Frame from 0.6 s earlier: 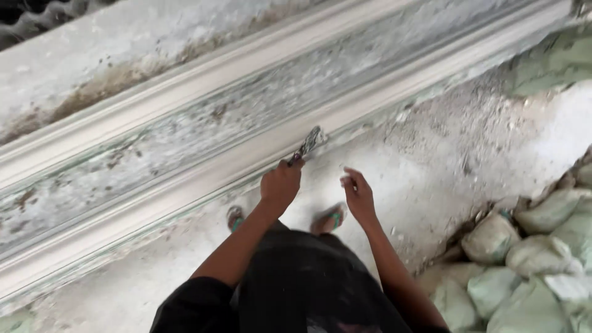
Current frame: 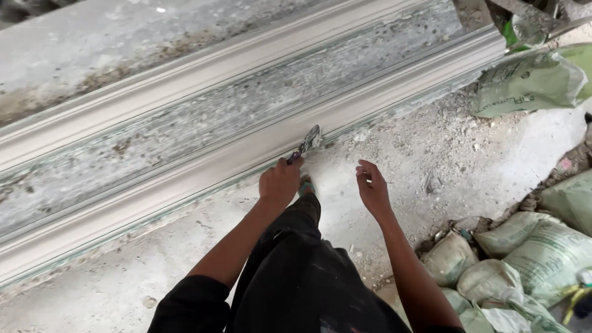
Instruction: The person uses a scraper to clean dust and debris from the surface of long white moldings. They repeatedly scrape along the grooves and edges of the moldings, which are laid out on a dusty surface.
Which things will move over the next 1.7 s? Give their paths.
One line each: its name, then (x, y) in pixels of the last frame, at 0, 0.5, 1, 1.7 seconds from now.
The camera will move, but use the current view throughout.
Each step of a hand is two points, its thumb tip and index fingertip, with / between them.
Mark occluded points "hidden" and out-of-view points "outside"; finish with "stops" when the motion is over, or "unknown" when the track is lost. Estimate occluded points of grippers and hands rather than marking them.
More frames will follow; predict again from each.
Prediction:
metal scraper with dark handle: (305, 145) (370, 129) (397, 110) (466, 85)
left hand: (296, 172)/(301, 162) (358, 152)/(362, 143) (390, 135)/(392, 126) (461, 109)/(461, 100)
right hand: (359, 174)/(361, 162) (423, 160)/(424, 151) (451, 106)/(454, 95) (476, 97)/(487, 79)

